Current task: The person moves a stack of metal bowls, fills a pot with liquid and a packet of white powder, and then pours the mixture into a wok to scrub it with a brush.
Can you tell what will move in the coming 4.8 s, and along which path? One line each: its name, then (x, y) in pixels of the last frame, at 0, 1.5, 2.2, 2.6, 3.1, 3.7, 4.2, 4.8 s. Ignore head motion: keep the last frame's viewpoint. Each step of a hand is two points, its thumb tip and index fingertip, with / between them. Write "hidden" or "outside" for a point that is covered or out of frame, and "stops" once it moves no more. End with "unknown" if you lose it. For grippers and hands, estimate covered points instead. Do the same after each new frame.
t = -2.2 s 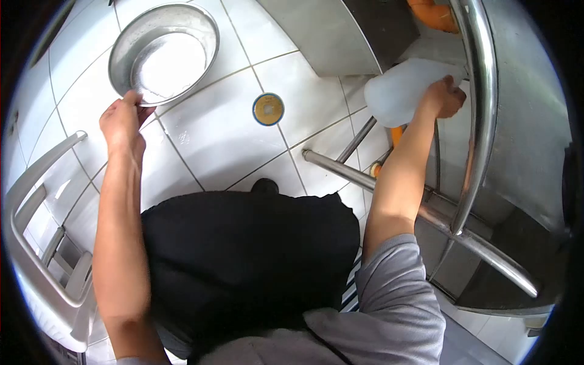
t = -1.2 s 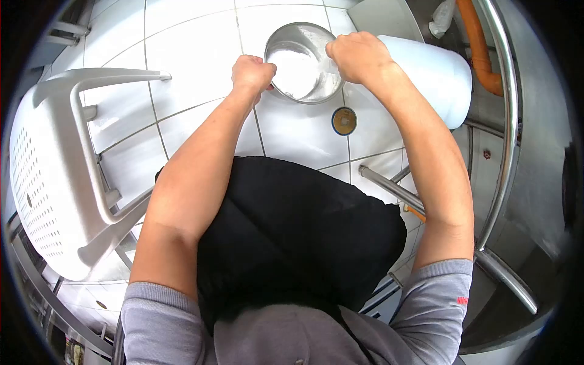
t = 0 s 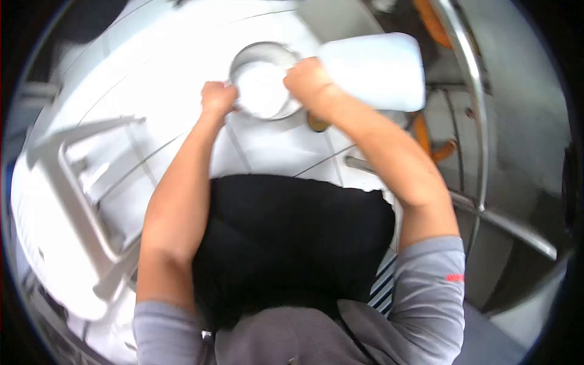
round metal pot: (267, 80) (266, 73) hidden hidden hidden outside outside outside
left hand: (232, 93)/(231, 97) (232, 107)/(232, 107) unknown
right hand: (299, 85)/(299, 86) (425, 84)/(433, 85) (471, 313)/(468, 292) unknown

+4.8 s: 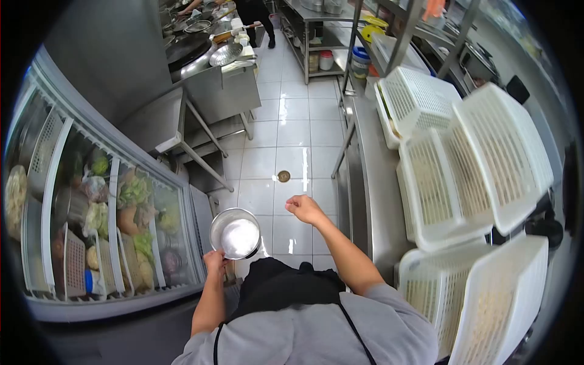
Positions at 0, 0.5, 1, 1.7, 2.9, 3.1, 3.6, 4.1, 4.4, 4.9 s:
round metal pot: (235, 234) (247, 165) (288, 103) (294, 60) (287, 43) (287, 39) (288, 43) (280, 34) (260, 28) (221, 43)
left hand: (223, 252)/(222, 252) (230, 175)/(230, 175) (272, 106)/(272, 107) (284, 64)/(283, 64) (281, 47)/(280, 49) (280, 44)/(280, 46) (279, 46)/(278, 48) (272, 37)/(271, 37) (255, 28)/(255, 29) (227, 43)/(227, 42)
right hand: (287, 208)/(290, 205) (308, 169)/(310, 171) (315, 82)/(316, 86) (321, 59)/(323, 61) (311, 45)/(313, 47) (306, 38)/(309, 42) (298, 40)/(300, 40) (289, 29)/(292, 28) (276, 25)/(277, 28) (248, 47)/(246, 50)

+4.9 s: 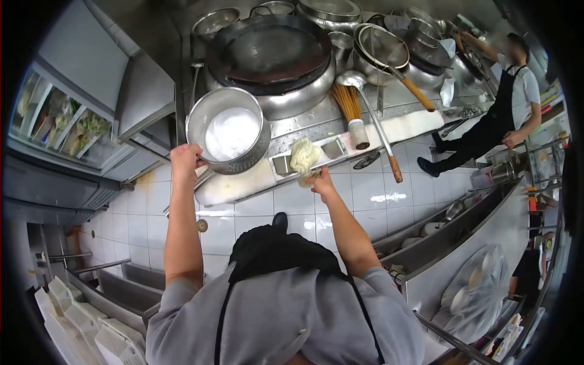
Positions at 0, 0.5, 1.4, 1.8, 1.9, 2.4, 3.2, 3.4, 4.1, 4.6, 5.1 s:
long metal ladle with wooden handle: (374, 119) (374, 119) (372, 113) (377, 116) (374, 106) (313, 59) (301, 90) (300, 98) (313, 68) (305, 61) (294, 86)
yellowish rubber glove: (308, 179) (325, 195) (310, 179) stops
left hand: (199, 149)/(197, 150) (202, 150)/(202, 153) (201, 204)/(192, 196) (201, 205)/(189, 192) (199, 194)/(188, 184) (199, 154)/(199, 161) (194, 135)/(194, 141) (196, 132)/(197, 141) (203, 156)/(205, 158) (194, 186)/(192, 181) (218, 156)/(205, 156)
right hand: (308, 172)/(313, 167) (359, 159)/(358, 160) (384, 149)/(389, 140) (379, 153)/(380, 148) (375, 148)/(375, 142) (321, 72)/(322, 74) (338, 96)/(311, 102) (340, 110)/(317, 112) (331, 96)/(325, 89) (319, 59)/(311, 65) (331, 86)/(305, 94)

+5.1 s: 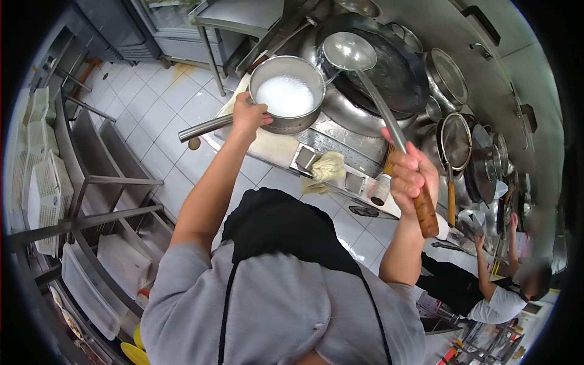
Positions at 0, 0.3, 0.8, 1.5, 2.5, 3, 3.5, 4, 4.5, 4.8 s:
long metal ladle with wooden handle: (383, 114) (363, 128) (390, 113) (400, 103) (385, 115) (404, 104) (395, 111) (364, 124) (405, 109) (404, 106)
left hand: (266, 106)/(255, 95) (258, 97)/(251, 82) (261, 102)/(254, 91) (262, 98)/(252, 84) (255, 96)/(252, 79) (224, 151)/(230, 139) (211, 214)/(211, 212) (215, 195)/(214, 189) (207, 200)/(208, 195) (208, 201)/(209, 197)
right hand: (413, 145)/(389, 131) (376, 171)/(368, 151) (388, 152)/(393, 133) (415, 120)/(403, 116) (384, 157)/(391, 133) (408, 114)/(404, 116) (421, 140)/(399, 127) (373, 180)/(373, 155) (397, 135)/(401, 122) (406, 115)/(403, 118)

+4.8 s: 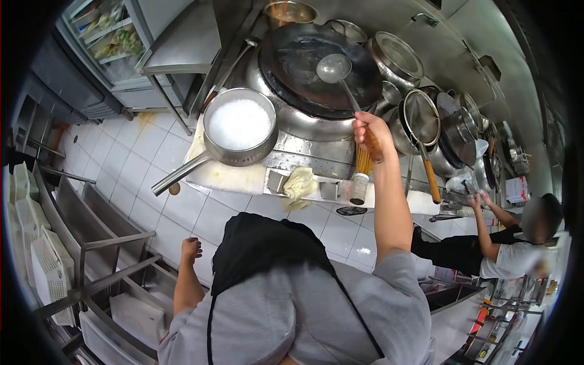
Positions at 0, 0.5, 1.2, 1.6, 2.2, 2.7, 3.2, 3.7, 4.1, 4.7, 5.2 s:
long metal ladle with wooden handle: (354, 104) (335, 117) (311, 137) (368, 107) (361, 110) (332, 131) (311, 143) (316, 88) (314, 94) (322, 100) (360, 143)
bamboo wok brush: (361, 172) (361, 172) (361, 172) (361, 172) (361, 172) (361, 172) (361, 172) (369, 164) (374, 165) (398, 167) (432, 156)
yellowish rubber glove: (296, 204) (296, 204) (296, 204) (296, 204) (285, 214) (290, 203) stops
left hand: (199, 243)/(199, 238) (205, 233)/(204, 229) (203, 233)/(205, 233) (263, 216)/(259, 203) (284, 223)/(283, 223) (257, 229)/(258, 221) (320, 178)/(327, 172) (306, 104)/(304, 99) (314, 91)/(314, 96) (328, 115)/(327, 109) (357, 153)/(361, 145)
right hand: (358, 113)/(356, 117) (365, 132)/(339, 127) (322, 195)/(329, 164) (362, 127)/(362, 125) (375, 114)/(363, 115) (358, 158)/(340, 148) (325, 190)/(338, 157) (357, 179)/(368, 171) (370, 178)/(382, 167) (392, 194)/(406, 177) (422, 189)/(440, 170)

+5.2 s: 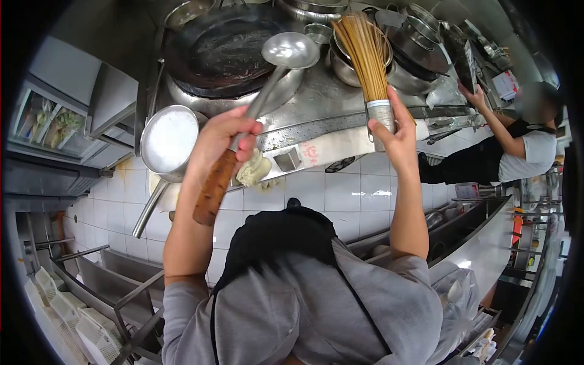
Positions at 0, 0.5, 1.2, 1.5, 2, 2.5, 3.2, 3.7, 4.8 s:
long metal ladle with wooden handle: (255, 109) (290, 143) (289, 142) (283, 133) (279, 129) (272, 126) (274, 80) (212, 142) (205, 148)
bamboo wok brush: (372, 78) (335, 107) (338, 109) (348, 125) (342, 116) (339, 125) (313, 121) stops
left hand: (252, 123)/(262, 109) (289, 153)/(291, 150) (290, 157)/(292, 156) (270, 168)/(275, 137) (268, 170)/(268, 135) (262, 171)/(260, 137) (291, 142)/(286, 110) (160, 177)/(153, 176) (158, 172)/(151, 168)
right hand: (373, 121)/(387, 89) (352, 132)/(345, 114) (343, 140)/(345, 120) (344, 154)/(356, 136) (342, 143)/(349, 122) (341, 151)/(350, 134) (286, 162)/(283, 141) (264, 156)/(239, 133) (247, 148)/(226, 129)

